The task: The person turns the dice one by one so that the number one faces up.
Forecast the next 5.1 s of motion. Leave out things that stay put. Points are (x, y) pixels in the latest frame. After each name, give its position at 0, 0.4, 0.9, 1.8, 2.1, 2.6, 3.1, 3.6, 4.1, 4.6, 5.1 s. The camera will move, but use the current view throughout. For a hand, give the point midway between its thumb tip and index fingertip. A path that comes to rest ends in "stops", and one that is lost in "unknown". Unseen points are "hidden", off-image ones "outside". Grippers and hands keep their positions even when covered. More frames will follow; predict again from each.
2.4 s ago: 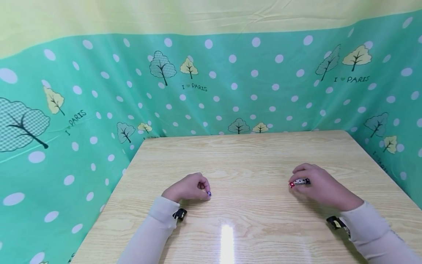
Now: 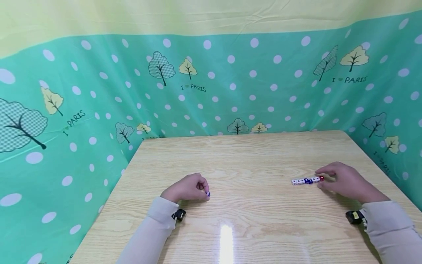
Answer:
right hand: (316, 181) (308, 183) (307, 184) (318, 181) stops

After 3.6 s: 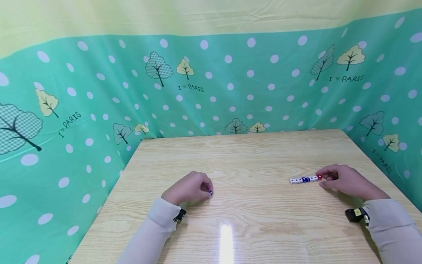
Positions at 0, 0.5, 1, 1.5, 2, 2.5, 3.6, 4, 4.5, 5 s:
left hand: (207, 197) (207, 198) (208, 197) (209, 200) (209, 198) (208, 196) (210, 196) (213, 197) (213, 199) (217, 198)

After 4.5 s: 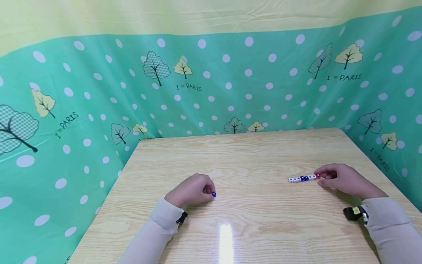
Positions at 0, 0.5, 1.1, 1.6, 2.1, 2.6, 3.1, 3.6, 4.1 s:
blue die: (214, 194) (218, 193) (235, 189) (251, 187) (268, 183) (281, 181) (287, 180) stops
left hand: (211, 199) (216, 198) (233, 194) (248, 191) (266, 188) (278, 186) (284, 185) stops

